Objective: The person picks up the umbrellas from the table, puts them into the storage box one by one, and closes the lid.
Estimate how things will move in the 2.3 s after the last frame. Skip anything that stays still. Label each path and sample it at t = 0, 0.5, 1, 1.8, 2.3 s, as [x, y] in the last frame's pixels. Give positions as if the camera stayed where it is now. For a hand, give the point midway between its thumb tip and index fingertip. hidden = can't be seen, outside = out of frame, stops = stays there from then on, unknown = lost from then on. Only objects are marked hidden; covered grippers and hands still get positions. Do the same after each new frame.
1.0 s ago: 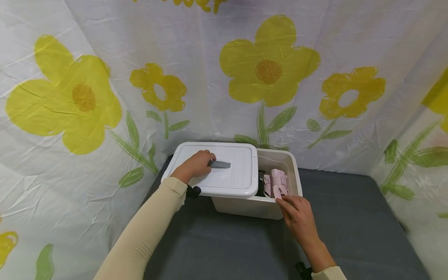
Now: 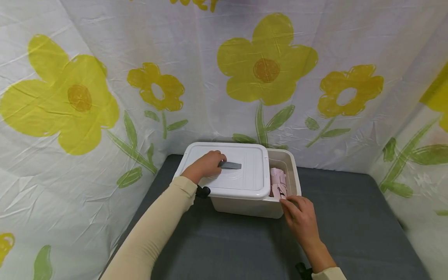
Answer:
white storage box lid with gray handle: [224, 169] [229, 170] [235, 170] [246, 171] [252, 171]
left hand: [220, 165] [225, 166] [231, 166] [240, 166] [246, 167]
right hand: [277, 202] [279, 203] [282, 203] [288, 199] [290, 195]

